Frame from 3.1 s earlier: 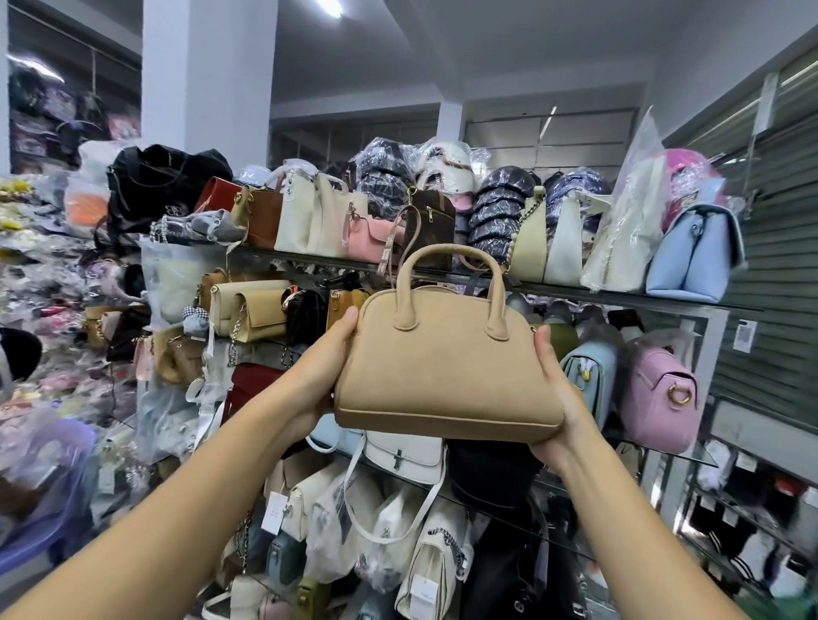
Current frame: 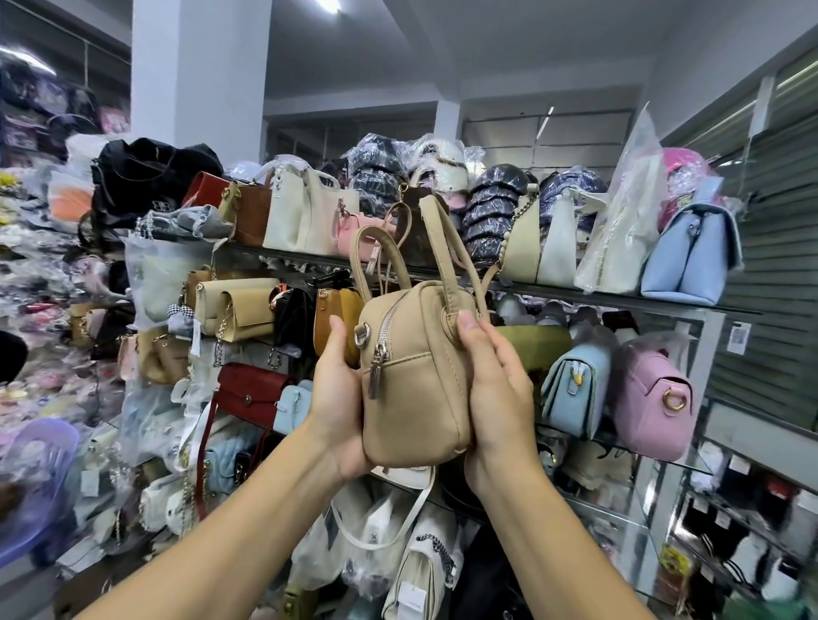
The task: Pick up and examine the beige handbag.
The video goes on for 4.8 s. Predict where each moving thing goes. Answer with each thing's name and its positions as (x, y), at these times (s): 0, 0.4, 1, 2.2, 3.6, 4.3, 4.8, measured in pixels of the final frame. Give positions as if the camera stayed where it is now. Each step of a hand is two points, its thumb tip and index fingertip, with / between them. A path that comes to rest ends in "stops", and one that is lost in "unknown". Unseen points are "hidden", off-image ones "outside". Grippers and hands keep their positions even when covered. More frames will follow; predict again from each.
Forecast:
beige handbag: hidden (421, 359) (429, 354) (417, 343) (430, 361) (408, 348) (376, 354)

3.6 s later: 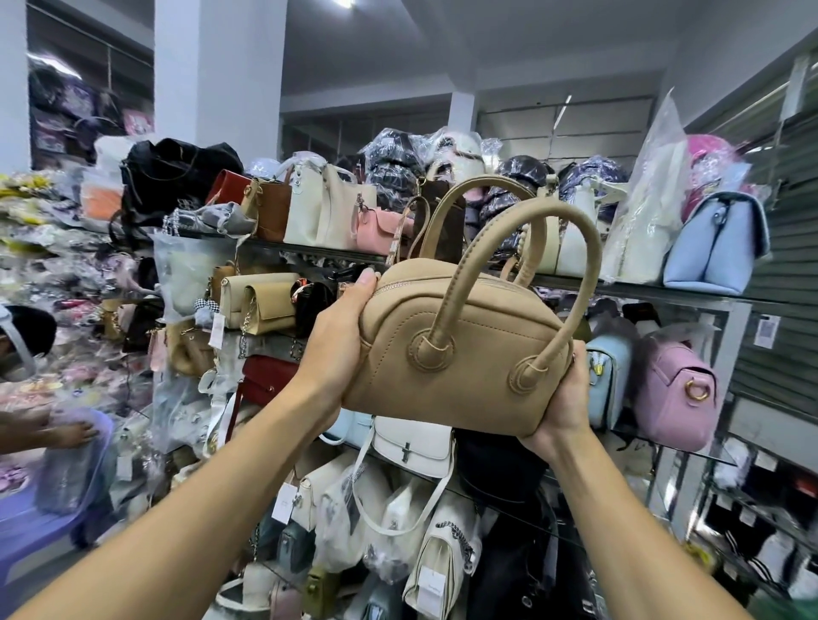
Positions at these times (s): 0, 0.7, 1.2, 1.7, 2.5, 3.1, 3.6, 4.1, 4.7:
beige handbag: (454, 349) (432, 336) (403, 340) (396, 342) (443, 368) (461, 386) (444, 376) (407, 364) (392, 351)
left hand: (377, 267)/(406, 283) (331, 272)/(384, 292) (306, 287)/(360, 294) (319, 304)/(367, 318) (361, 310)/(390, 328) (390, 318)/(406, 352) (364, 322)/(386, 355) (336, 343)/(352, 379) (324, 355)/(352, 394)
right hand: (561, 340)/(504, 327) (531, 299)/(495, 308) (490, 294)/(484, 312) (481, 286)/(457, 277) (518, 327)/(487, 339) (521, 377)/(509, 399) (508, 360)/(487, 378) (506, 316)/(461, 350) (486, 317)/(451, 344)

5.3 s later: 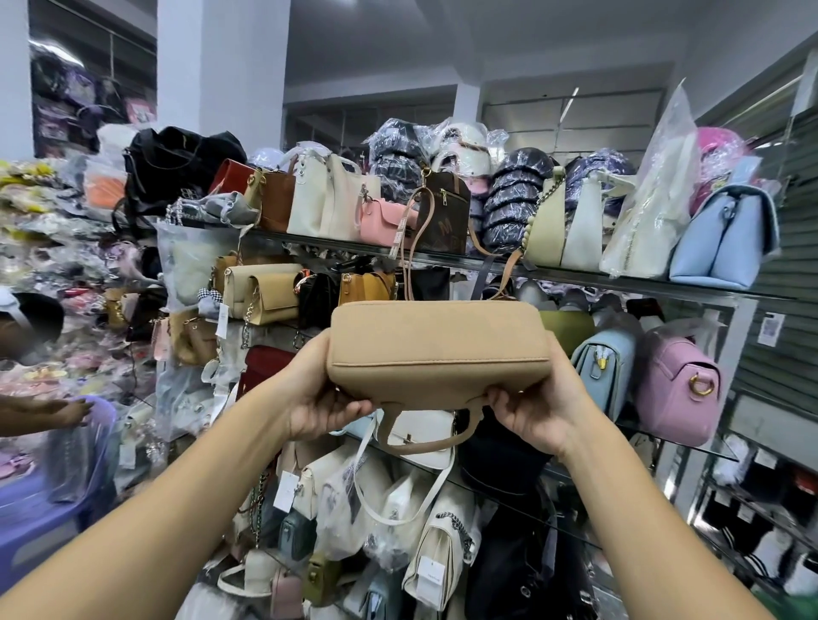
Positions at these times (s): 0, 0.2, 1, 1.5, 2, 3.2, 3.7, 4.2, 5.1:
beige handbag: (438, 354) (452, 352) (420, 375) (427, 372) (436, 370) (401, 361) (390, 355) (402, 351) (437, 350)
left hand: (358, 335)/(379, 392) (370, 323)/(392, 389) (356, 329)/(372, 356) (372, 431)/(375, 338) (393, 399)/(381, 309) (349, 389)/(351, 371) unknown
right hand: (515, 328)/(492, 358) (525, 333)/(504, 360) (508, 322)/(460, 352) (457, 440)/(484, 346) (473, 405)/(508, 328) (467, 381)/(477, 313) (446, 381)/(460, 309) (458, 375)/(482, 313) (480, 403)/(484, 376)

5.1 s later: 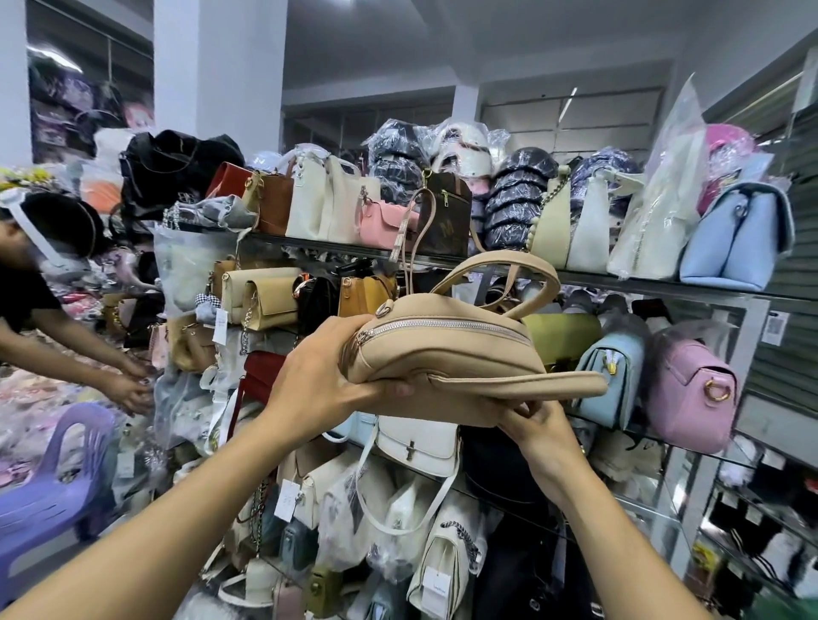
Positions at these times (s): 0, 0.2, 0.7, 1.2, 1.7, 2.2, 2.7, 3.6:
beige handbag: (441, 358) (442, 359) (487, 431) (610, 537) (667, 520) (644, 515) (638, 514) (636, 512)
left hand: (409, 388)/(385, 313) (408, 382)/(385, 325) (443, 435)/(429, 416) (560, 546)/(542, 509) (623, 530)/(603, 495) (598, 501)/(579, 481) (589, 493)/(577, 488) (595, 497)/(574, 486)
right hand: (486, 412)/(490, 383) (478, 404)/(497, 367) (536, 439)/(559, 406) (659, 595)/(697, 542) (718, 565)/(740, 522) (693, 541)/(713, 511) (685, 540)/(705, 509) (682, 543)/(711, 520)

